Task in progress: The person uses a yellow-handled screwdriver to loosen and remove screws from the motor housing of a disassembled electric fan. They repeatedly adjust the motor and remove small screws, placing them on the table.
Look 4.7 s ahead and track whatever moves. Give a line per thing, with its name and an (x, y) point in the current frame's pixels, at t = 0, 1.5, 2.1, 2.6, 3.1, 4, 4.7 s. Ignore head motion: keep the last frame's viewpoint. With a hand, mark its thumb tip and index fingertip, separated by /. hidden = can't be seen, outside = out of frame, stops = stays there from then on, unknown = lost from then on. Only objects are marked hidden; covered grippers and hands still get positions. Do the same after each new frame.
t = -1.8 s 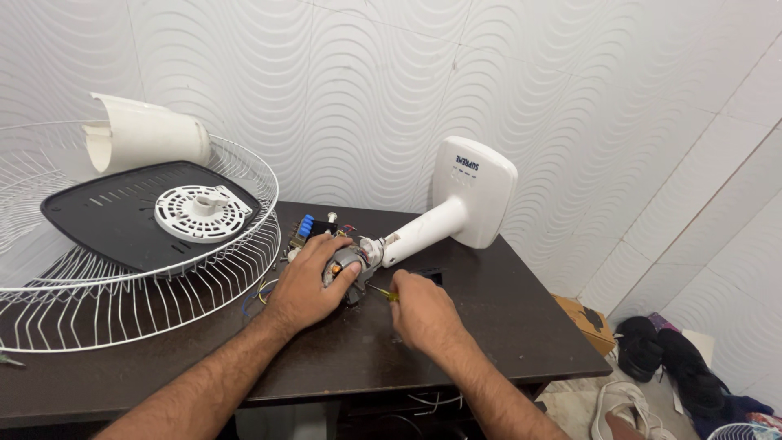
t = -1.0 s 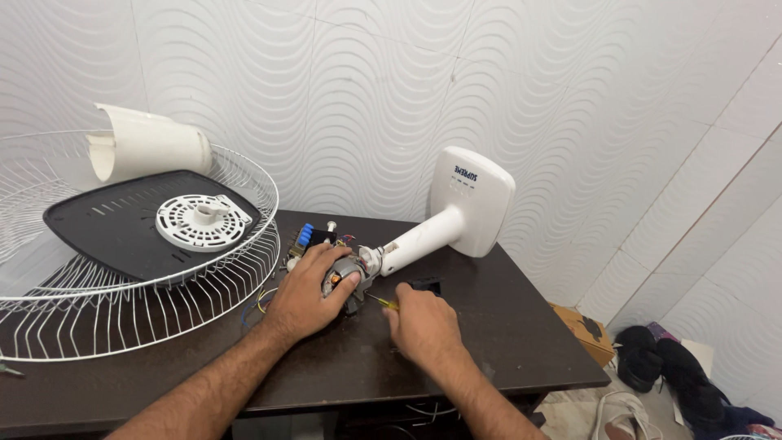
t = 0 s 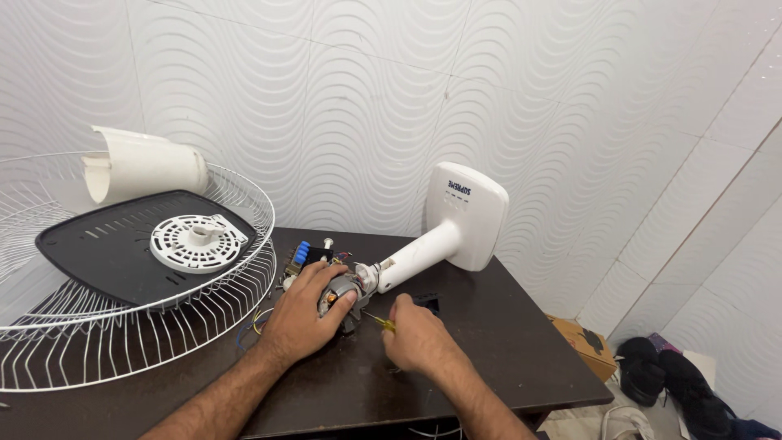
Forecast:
yellow-handled screwdriver: (387, 324) (382, 319) (375, 312) (369, 306) (395, 315) (384, 314) (384, 318)
right hand: (384, 330)/(395, 318) (378, 323)/(394, 311) (379, 319)/(389, 318) (373, 313)/(393, 321) (397, 323)/(404, 315) (379, 320)/(393, 312) (381, 322)/(394, 312)

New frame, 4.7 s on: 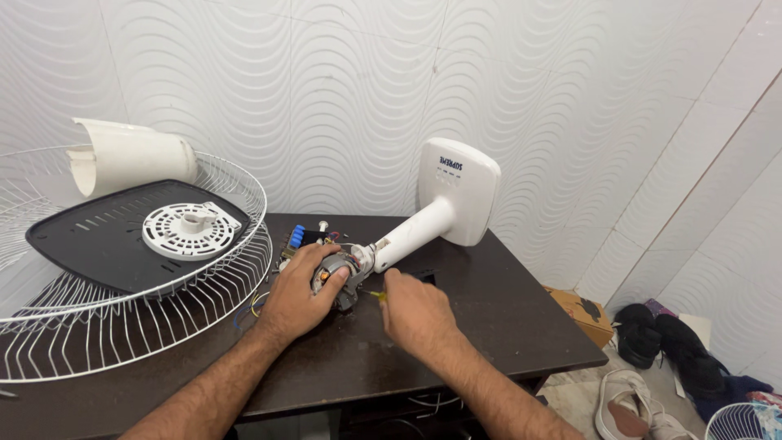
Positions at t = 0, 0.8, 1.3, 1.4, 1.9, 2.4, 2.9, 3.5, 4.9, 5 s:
yellow-handled screwdriver: (380, 296) (376, 293) (368, 290) (367, 291) (361, 289) (378, 294) (357, 291) (369, 288) (432, 289) (434, 291)
left hand: (342, 272)/(336, 247) (343, 272)/(335, 248) (344, 273)/(335, 248) (344, 273)/(336, 248) (341, 270)/(333, 247) (344, 272)/(335, 247) (341, 269)/(333, 245) (341, 268)/(334, 246) (375, 225)/(357, 212) (375, 225)/(356, 212)
right hand: (377, 299)/(391, 289) (376, 301)/(388, 287) (371, 298)/(382, 290) (372, 298)/(387, 289) (379, 293)/(379, 289) (379, 284)/(393, 294) (376, 298)/(374, 290) (378, 290)/(386, 288) (426, 287)/(427, 290) (425, 286)/(427, 289)

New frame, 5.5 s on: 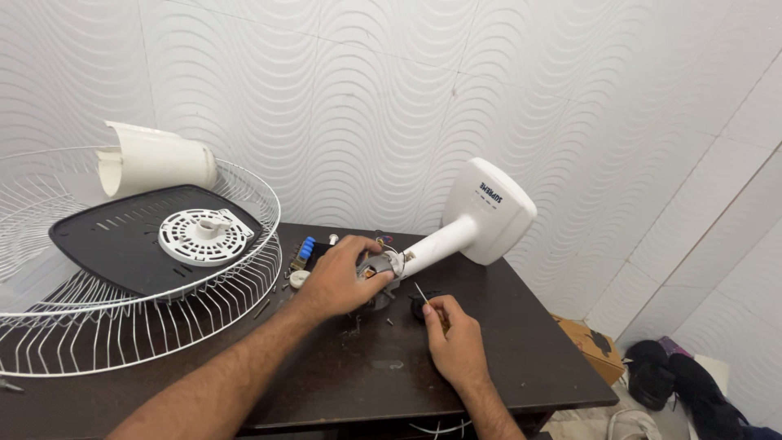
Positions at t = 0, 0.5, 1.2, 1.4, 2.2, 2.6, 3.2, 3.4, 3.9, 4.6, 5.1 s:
yellow-handled screwdriver: (433, 309) (430, 310) (425, 307) (424, 308) (383, 301) (381, 298) (362, 326) (360, 328) (359, 326) (361, 322) (372, 320)
small metal screw: hidden hidden hidden hidden (364, 278) (362, 277) (330, 288) (327, 290) (338, 297) (334, 292) hidden
left hand: (387, 277)/(374, 250) (367, 294)/(356, 257) (265, 311)/(265, 311) (259, 307)/(260, 308) (361, 286)/(362, 287) (356, 283)/(357, 288) (319, 272)/(328, 283) (321, 275)/(330, 284) (336, 286)/(348, 295) (330, 279)/(347, 291) (322, 272)/(333, 289)
right hand: (425, 305)/(427, 305) (421, 308)/(423, 306) (418, 306)/(421, 305) (419, 308)/(421, 307) (368, 293)/(369, 288) (369, 293)/(371, 283) (350, 319)/(354, 321) (347, 320)/(351, 322) (346, 322)/(351, 323) (348, 316)/(353, 317) (360, 311)/(365, 314)

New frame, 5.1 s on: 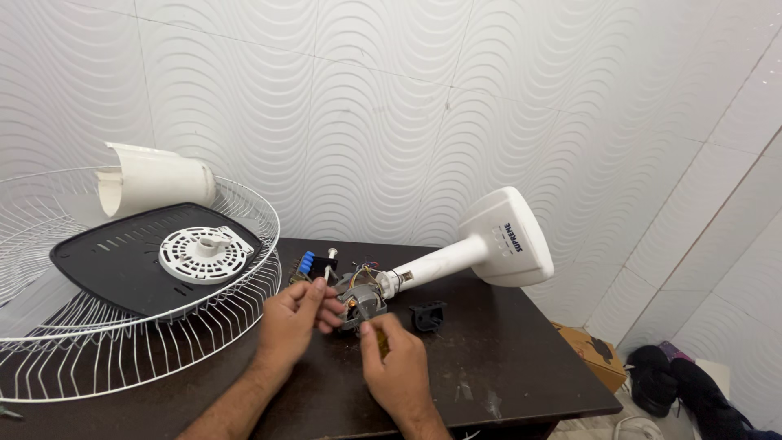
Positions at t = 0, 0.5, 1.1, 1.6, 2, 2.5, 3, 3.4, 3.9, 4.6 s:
yellow-handled screwdriver: (378, 335) (369, 348) (411, 324) (410, 326) (393, 336) (372, 333) (356, 333) (349, 336) (392, 319) (388, 354)
left hand: (325, 286)/(337, 303) (351, 325)/(352, 351) (359, 333)/(333, 269) (363, 317)/(335, 280) (366, 306)/(336, 280) (362, 297)/(336, 279) (360, 297)/(337, 283) (360, 295)/(337, 283) (363, 302)/(337, 284) (358, 316)/(342, 276)
right hand: (365, 326)/(370, 329) (355, 341)/(363, 322) (395, 315)/(399, 311) (396, 317)/(397, 307) (377, 326)/(378, 316) (363, 331)/(366, 320) (354, 335)/(354, 319) (347, 339)/(350, 323) (374, 311)/(386, 302) (391, 366)/(393, 346)

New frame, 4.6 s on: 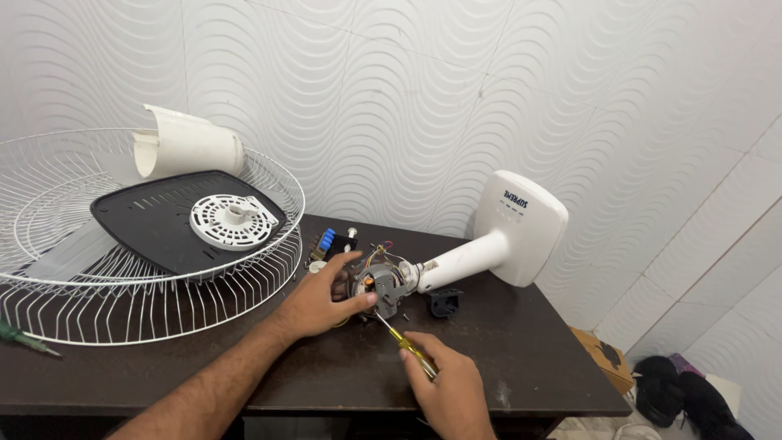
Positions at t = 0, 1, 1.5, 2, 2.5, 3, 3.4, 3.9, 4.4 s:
yellow-handled screwdriver: (403, 342) (398, 346) (393, 332) (384, 330) (386, 323) (391, 323) (388, 325) (382, 314) (380, 318)
right hand: (406, 355)/(409, 335) (397, 352)/(402, 334) (395, 343)/(401, 327) (393, 339)/(411, 337) (393, 329)/(406, 331) (392, 333)/(411, 330) (390, 325)/(405, 312) (384, 321)/(405, 323) (383, 328)/(401, 334)

